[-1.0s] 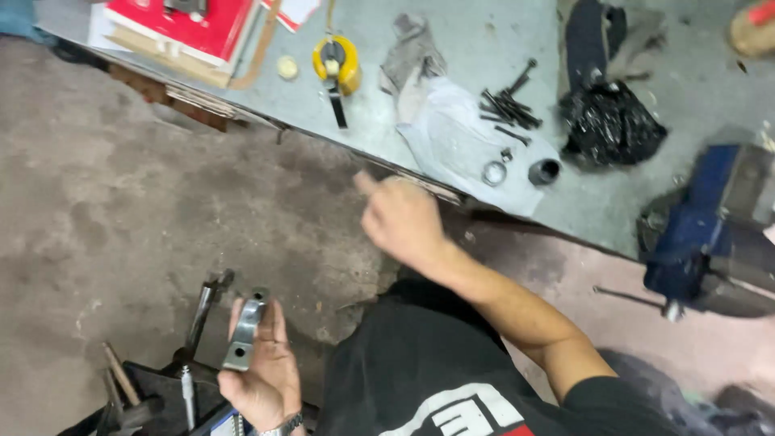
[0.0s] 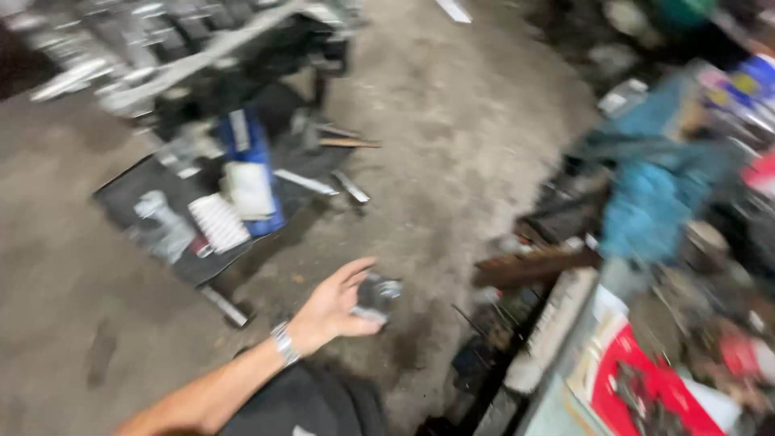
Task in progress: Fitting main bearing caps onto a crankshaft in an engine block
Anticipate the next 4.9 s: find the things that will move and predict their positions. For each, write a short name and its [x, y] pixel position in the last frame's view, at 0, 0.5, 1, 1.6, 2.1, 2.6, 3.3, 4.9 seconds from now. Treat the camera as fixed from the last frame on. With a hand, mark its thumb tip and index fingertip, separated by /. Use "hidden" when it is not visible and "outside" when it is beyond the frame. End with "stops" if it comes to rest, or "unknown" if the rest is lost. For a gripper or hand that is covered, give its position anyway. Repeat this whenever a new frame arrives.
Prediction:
metal main bearing cap: [375, 298] [298, 123] [303, 35] [280, 34] [25, 14] outside [80, 50] hidden
left hand: [376, 331]/[374, 261] [325, 158]/[274, 80] [320, 59]/outside [320, 44]/[246, 12] [38, 33]/outside outside [126, 81]/[43, 7] [261, 246]/[245, 248]

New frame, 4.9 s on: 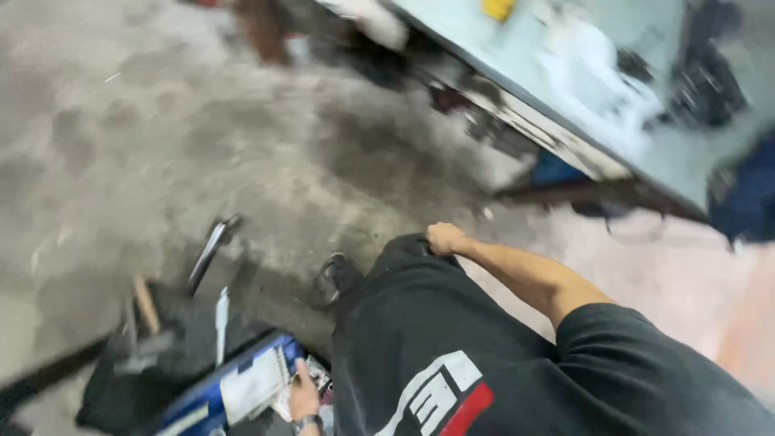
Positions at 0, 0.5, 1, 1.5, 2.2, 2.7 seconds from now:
small silver cup plug: hidden [592, 159] [590, 162] [625, 133] [597, 177] [661, 143]
dark cylindrical socket: hidden [633, 168] [632, 174] [644, 165] [673, 163] [666, 150]
left hand: [285, 356]/[289, 363] [368, 313]/[360, 311] [601, 171]/[599, 146] [652, 122]/[635, 118] [632, 165]/[605, 168] [703, 149]/[687, 121]
right hand: [431, 246]/[435, 247] [590, 266]/[591, 272] [620, 175]/[651, 173] [635, 168]/[656, 157] [682, 173]/[665, 154] [683, 162]/[659, 143]

